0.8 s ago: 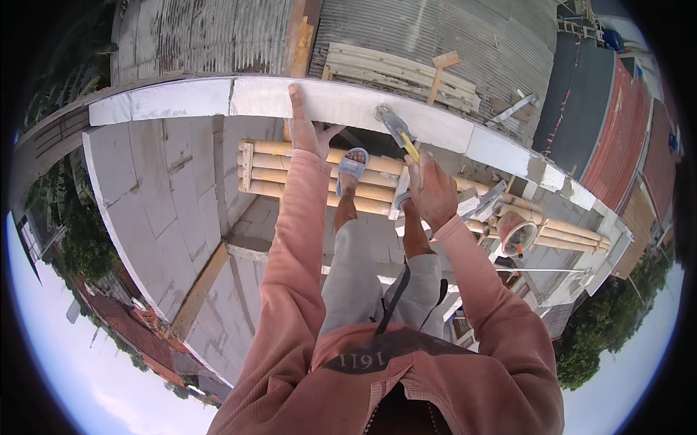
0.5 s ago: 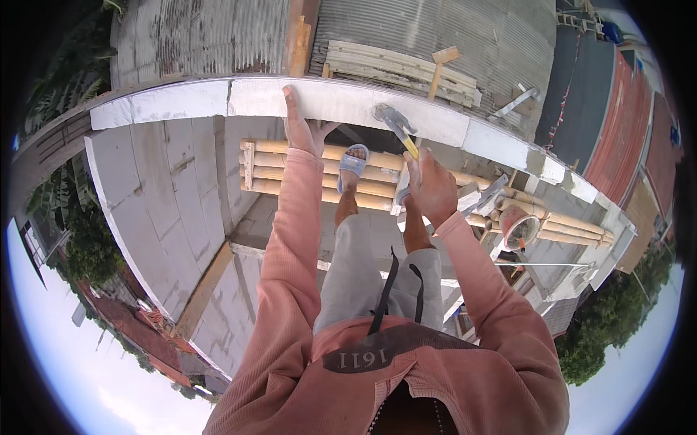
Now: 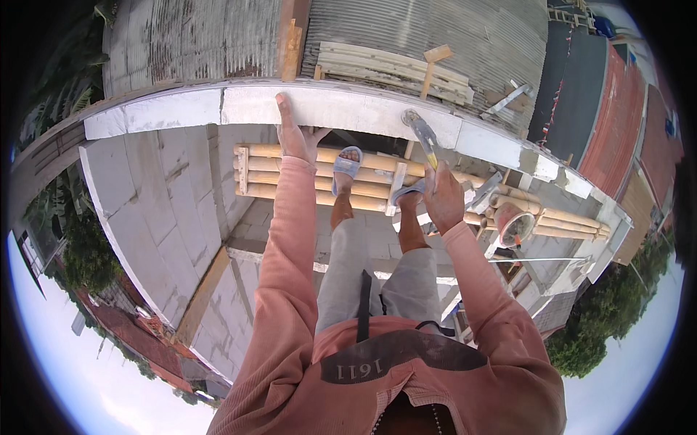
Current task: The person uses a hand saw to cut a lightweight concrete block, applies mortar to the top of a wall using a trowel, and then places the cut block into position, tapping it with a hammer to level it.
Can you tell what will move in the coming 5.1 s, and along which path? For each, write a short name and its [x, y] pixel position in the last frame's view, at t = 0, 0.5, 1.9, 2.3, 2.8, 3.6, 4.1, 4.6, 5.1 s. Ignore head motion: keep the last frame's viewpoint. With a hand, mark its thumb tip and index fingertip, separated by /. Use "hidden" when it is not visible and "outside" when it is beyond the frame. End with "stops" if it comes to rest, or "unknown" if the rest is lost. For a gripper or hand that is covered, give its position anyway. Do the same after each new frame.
claw hammer with yellow handle: [429, 151] [431, 153] [365, 79] [333, 70] [351, 138] [456, 171] [447, 164] [435, 166] [441, 175]
left hand: [278, 98]/[294, 97] [274, 101]/[288, 99] [269, 106]/[286, 99] [272, 107]/[294, 101] [264, 105]/[281, 99] [372, 113]/[370, 112] [376, 113]/[366, 112] [372, 108]/[366, 109] [363, 111]/[357, 111]
right hand: [426, 166]/[434, 166] [426, 173]/[436, 169] [372, 88]/[386, 91] [346, 94]/[360, 82] [365, 161]/[375, 143] [448, 190]/[458, 183] [443, 188]/[451, 179] [431, 187]/[441, 179] [437, 199]/[448, 189]

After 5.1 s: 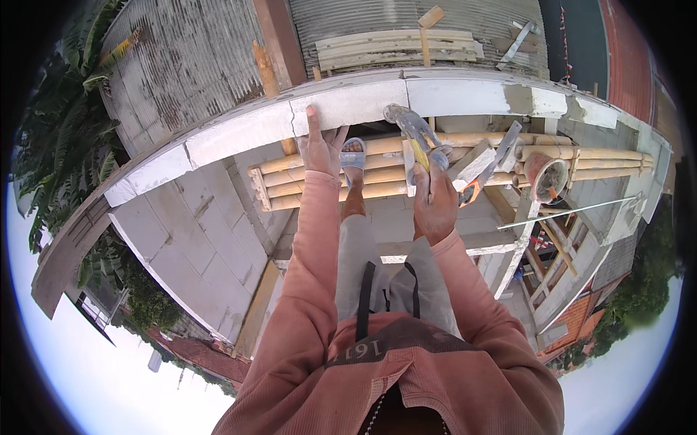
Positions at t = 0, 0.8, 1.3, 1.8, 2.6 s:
claw hammer with yellow handle: [417, 148] [276, 144] [361, 173] [489, 188] [522, 179]
left hand: [312, 109]/[319, 107] [215, 140]/[237, 127] [218, 136]/[238, 133] [299, 142]/[322, 136] [366, 167]/[351, 172]
right hand: [419, 175]/[430, 161] [296, 163]/[300, 144] [374, 198]/[386, 179] [485, 193]/[485, 193] [531, 193]/[538, 194]

